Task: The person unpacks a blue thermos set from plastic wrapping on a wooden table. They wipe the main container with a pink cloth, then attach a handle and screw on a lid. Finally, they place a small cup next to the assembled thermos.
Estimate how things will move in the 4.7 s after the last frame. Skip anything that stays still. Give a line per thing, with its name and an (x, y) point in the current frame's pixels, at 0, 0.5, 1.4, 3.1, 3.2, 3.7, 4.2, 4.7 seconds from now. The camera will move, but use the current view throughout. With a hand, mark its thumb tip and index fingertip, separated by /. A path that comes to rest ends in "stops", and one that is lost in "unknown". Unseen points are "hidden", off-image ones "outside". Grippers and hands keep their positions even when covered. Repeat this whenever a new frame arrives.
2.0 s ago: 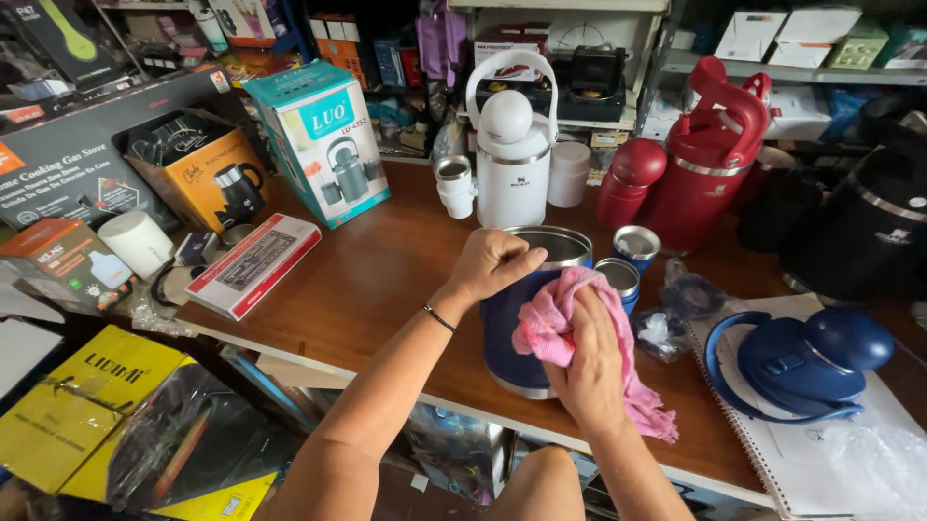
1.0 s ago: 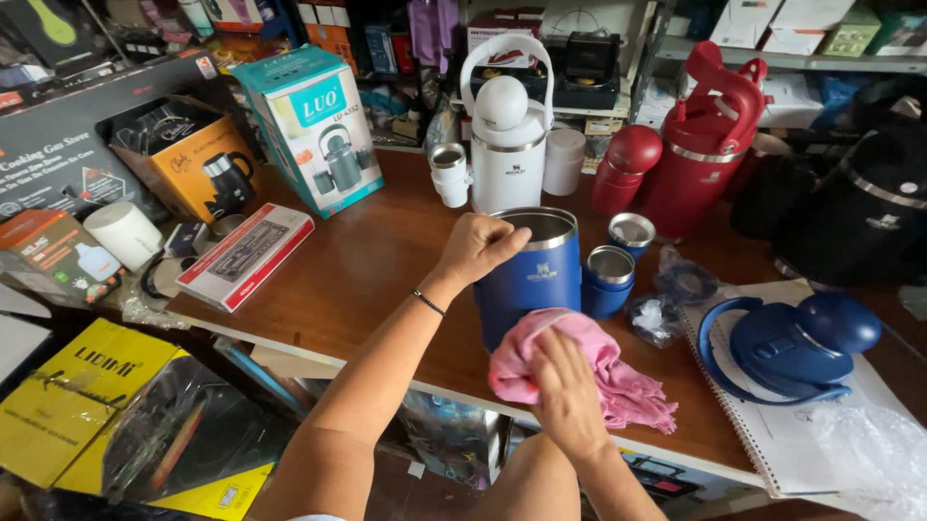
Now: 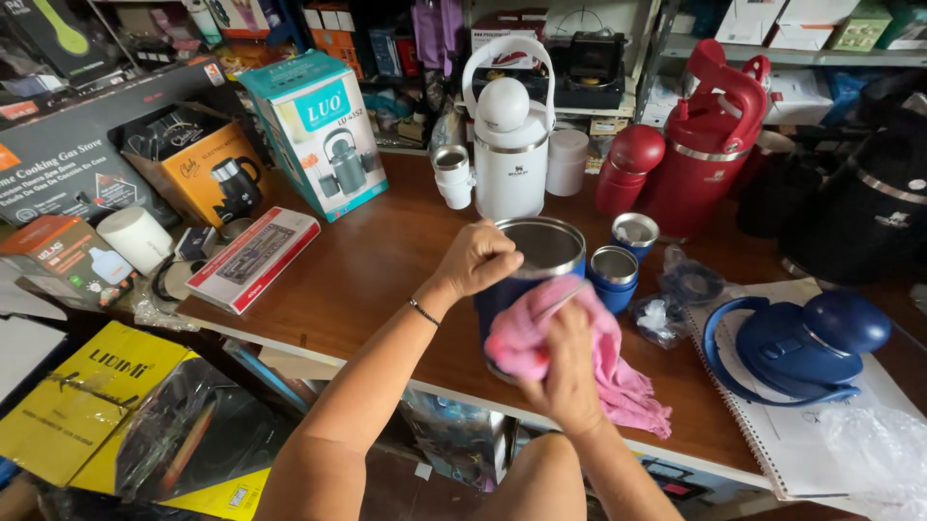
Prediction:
large blue thermos jug: (530, 292) (527, 310) (546, 278) (560, 307) (560, 307) (561, 294) (553, 297) (548, 299)
pink cloth: (571, 342) (586, 320) (597, 319) (918, 385) (831, 356) stops
blue steel-rimmed canister: (613, 278) (613, 278) (613, 278) (613, 278) (613, 278) (613, 278) (606, 266) (635, 282)
left hand: (523, 253)/(482, 261) (533, 273)/(498, 291) (581, 234)/(542, 265) (562, 315)/(519, 292) (564, 319)/(520, 294) (566, 307)/(548, 285) (604, 285)/(594, 234) (596, 291)/(592, 233)
right hand: (517, 360)/(538, 316) (546, 323)/(570, 281) (536, 328)/(545, 278) outside (913, 345)/(925, 333) (624, 307)/(656, 269) (580, 299)/(628, 245) (607, 298)/(660, 250)

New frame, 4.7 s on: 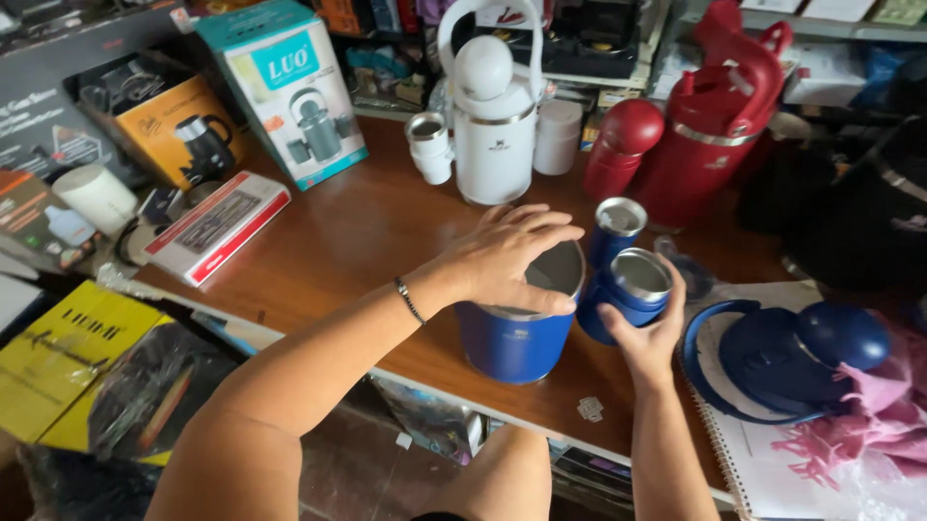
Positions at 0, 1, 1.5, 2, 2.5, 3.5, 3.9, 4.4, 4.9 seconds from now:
right hand: (594, 307)/(663, 254) (620, 320)/(661, 254) (620, 322)/(654, 255) (613, 314)/(650, 257) (591, 317)/(648, 254) (580, 325)/(645, 261) (601, 320)/(647, 259) (601, 329)/(650, 262) (590, 329)/(642, 267)

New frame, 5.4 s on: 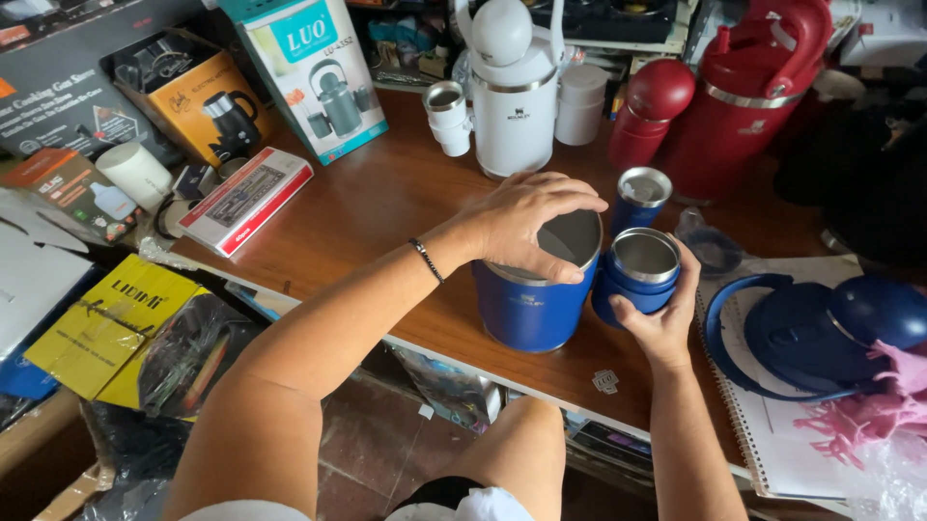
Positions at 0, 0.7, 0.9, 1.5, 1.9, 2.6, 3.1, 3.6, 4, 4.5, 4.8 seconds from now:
large blue thermos jug: (536, 276) (537, 276) (536, 276) (537, 275) (539, 279) (526, 291) (526, 291) (525, 296) (523, 281) (530, 257) (528, 255)
blue steel-rimmed canister: (637, 276) (639, 276) (638, 278) (636, 281) (638, 288) (602, 321) (605, 331) (602, 328) (609, 314) (620, 242) (618, 236)
left hand: (580, 282)/(605, 210) (579, 282)/(606, 208) (577, 285)/(607, 210) (576, 282)/(605, 208) (576, 290)/(612, 210) (612, 288)/(606, 233) (602, 356)/(650, 299) (546, 347)/(595, 238) (568, 292)/(596, 217) (614, 219)/(573, 177) (613, 228)/(572, 161)
right hand: (606, 299)/(672, 240) (601, 310)/(667, 242) (599, 312)/(664, 242) (593, 312)/(660, 246) (597, 324)/(652, 266) (586, 380)/(617, 304) (588, 386)/(616, 310) (677, 354)/(641, 303) (684, 343)/(647, 297) (706, 335)/(666, 291) (709, 332)/(669, 288)

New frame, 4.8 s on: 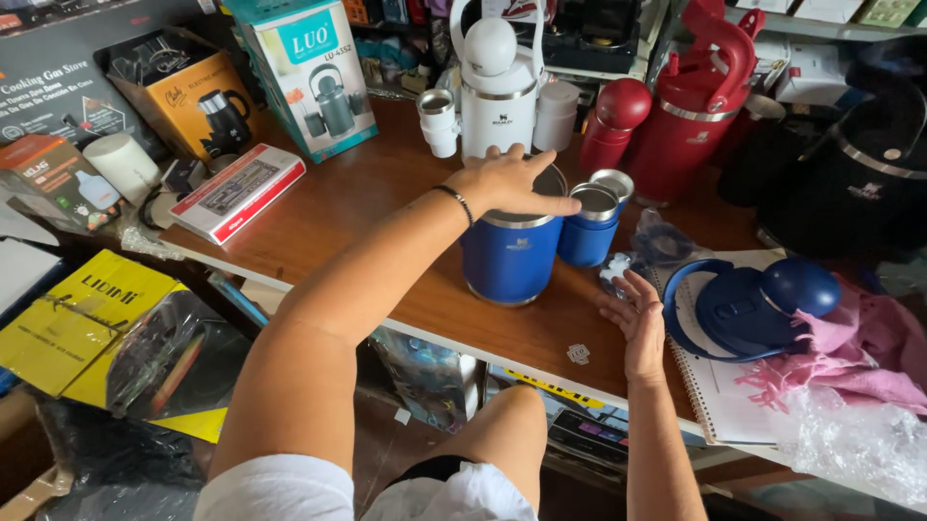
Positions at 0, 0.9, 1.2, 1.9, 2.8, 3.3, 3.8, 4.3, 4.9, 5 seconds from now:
large blue thermos jug: (511, 236) (498, 227) (496, 226) (485, 207) stops
blue steel-rimmed canister: (588, 224) (560, 192) (557, 187) (534, 167) stops
blue plastic ring cup holder: (665, 243) (665, 243) (665, 243) (665, 243) (654, 245) (636, 234) (622, 237) (613, 237) (604, 231) (606, 228)
small clear plastic bag: (660, 239) (660, 239) (660, 239) (660, 239) (651, 255) (643, 247) (641, 258) (635, 258) stops
left hand: (585, 206)/(550, 156) (572, 197)/(561, 169) (543, 213)/(568, 200) (592, 243)/(594, 236) (625, 246)/(632, 243) (613, 222)/(616, 237) (600, 212)/(613, 221) (590, 208)/(614, 214) (584, 196)/(612, 201) (574, 190)/(610, 197)
right hand: (665, 304)/(631, 272) (660, 301)/(631, 273) (659, 302)/(632, 273) (674, 300)/(643, 279) (636, 291)/(621, 283) (627, 260)/(662, 242) (700, 279)/(700, 284) (697, 275)/(693, 279) (655, 270)/(696, 276) (649, 270)/(687, 279)

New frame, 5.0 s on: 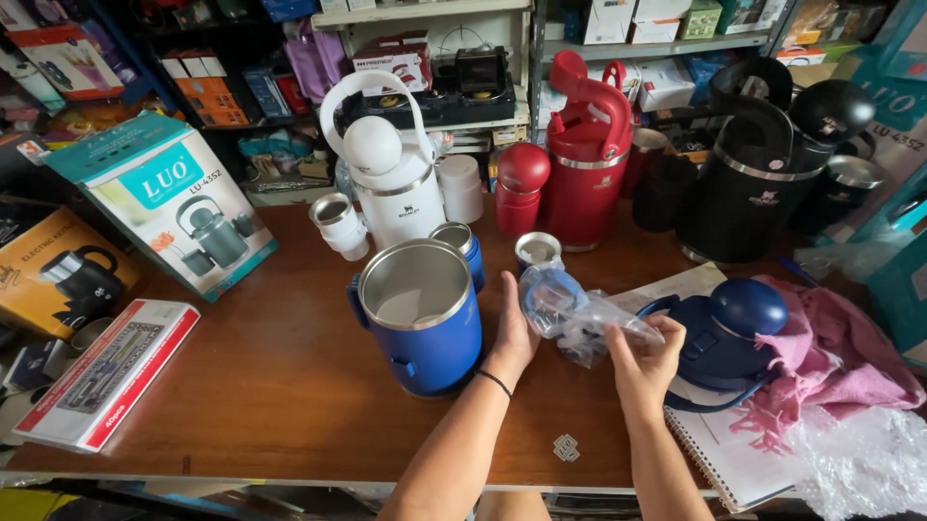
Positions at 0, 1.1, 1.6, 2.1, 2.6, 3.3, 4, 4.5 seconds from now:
blue plastic ring cup holder: (550, 297) (564, 302) (585, 309) (648, 308) (590, 319) (595, 324) (520, 354) (413, 413)
small clear plastic bag: (582, 311) (591, 318) (594, 318) (585, 327) (563, 344) (561, 336) (542, 319) (528, 329)
left hand: (508, 270)/(544, 263) (541, 272)/(560, 273) (544, 277)/(558, 288) (574, 304)/(554, 296) (552, 312)/(555, 309) (601, 347)/(580, 322) (488, 367)/(488, 311) (405, 394)/(395, 383)
right hand: (607, 329)/(646, 328) (594, 326)/(596, 318) (594, 317)/(605, 304) (649, 324)/(662, 327) (575, 338)/(577, 335) (583, 339)/(577, 332) (518, 384)/(509, 378) (544, 356)/(534, 326)

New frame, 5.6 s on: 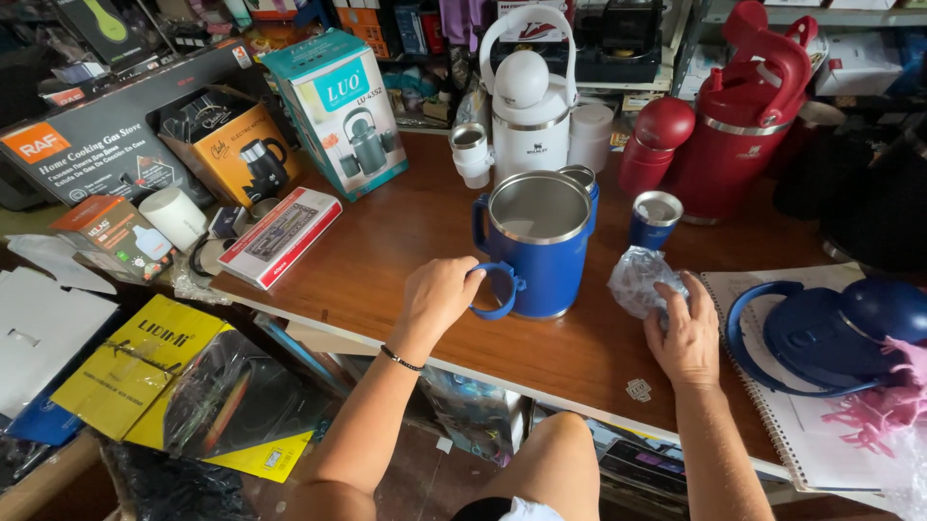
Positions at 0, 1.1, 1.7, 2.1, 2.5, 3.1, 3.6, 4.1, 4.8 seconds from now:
small tapered blue cup: (653, 220) (653, 220) (653, 220) (656, 217) (670, 223) (474, 268) (450, 269) (463, 284) (464, 290)
blue plastic ring cup holder: (494, 289) (513, 298) (490, 309) stops
small clear plastic bag: (643, 282) (645, 282) (658, 275) (658, 289) (659, 294) (638, 285) (632, 289) stops
left hand: (477, 274)/(473, 280) (513, 280)/(528, 276) (671, 281)/(653, 235) (672, 234)/(625, 190) (696, 240)/(656, 195) (507, 285)/(452, 224) (493, 278)/(426, 234) (486, 288)/(439, 241) (491, 303)/(440, 248)
right hand: (656, 310)/(659, 284) (659, 308)/(664, 282) (662, 306)/(667, 291) (657, 306)/(657, 292) (659, 304)/(661, 292) (654, 308)/(656, 298) (652, 311)/(651, 301) stops

